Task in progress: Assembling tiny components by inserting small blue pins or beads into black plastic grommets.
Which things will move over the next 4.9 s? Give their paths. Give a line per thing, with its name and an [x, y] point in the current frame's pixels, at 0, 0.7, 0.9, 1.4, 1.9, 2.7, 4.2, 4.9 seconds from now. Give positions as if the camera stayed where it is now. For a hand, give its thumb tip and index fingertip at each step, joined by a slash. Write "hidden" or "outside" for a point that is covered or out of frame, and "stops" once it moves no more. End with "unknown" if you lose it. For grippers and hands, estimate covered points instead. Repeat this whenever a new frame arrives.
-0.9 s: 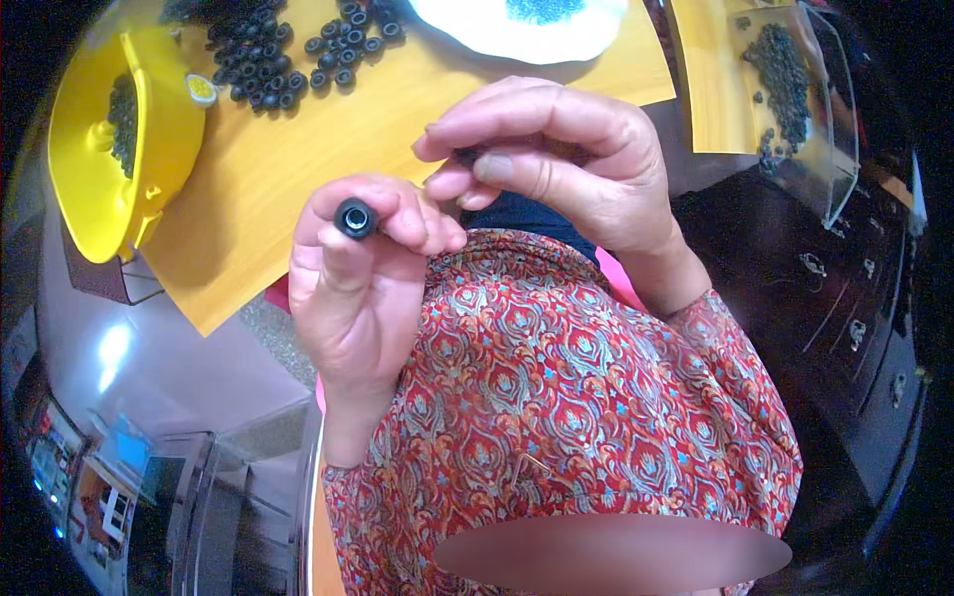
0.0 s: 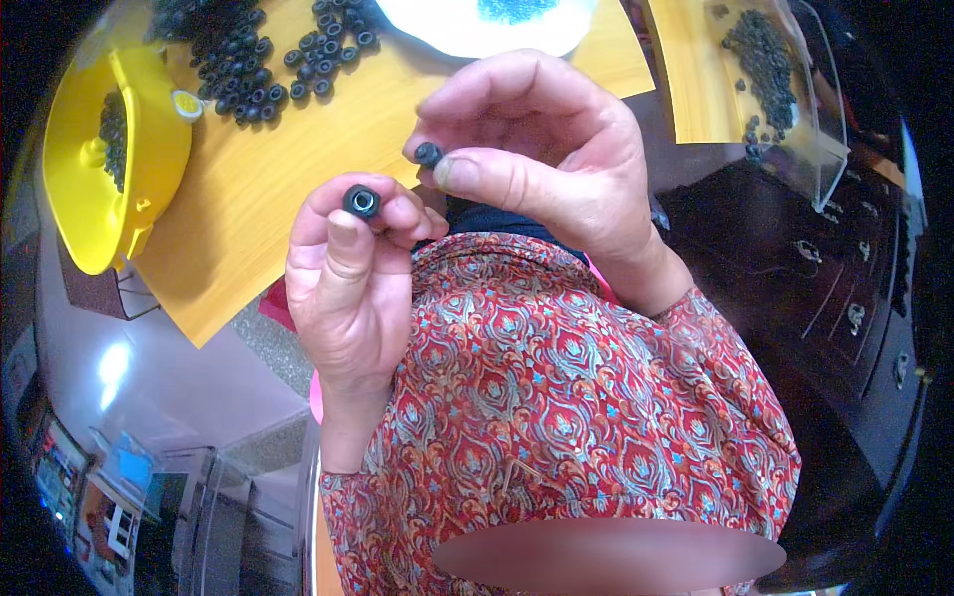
round black plastic grommet: [361, 201] [380, 207] [384, 206] [394, 205] [411, 223] [418, 255] [444, 218] [415, 190]
small black plastic plug: [428, 153] hidden hidden hidden [429, 228] hidden hidden [416, 204]
left hand: [329, 225]/[374, 180] [346, 243]/[373, 185] [351, 241]/[382, 178] [374, 218]/[392, 181] [385, 236]/[395, 188] [385, 264]/[418, 220] [408, 221]/[431, 200] [369, 199]/[431, 184]
right hand: [452, 174]/[427, 111] [437, 216]/[418, 196] [436, 217]/[416, 202] [436, 217]/[416, 193] [456, 242]/[389, 187] [449, 281]/[396, 246] [454, 244]/[447, 209] [450, 218]/[396, 171]

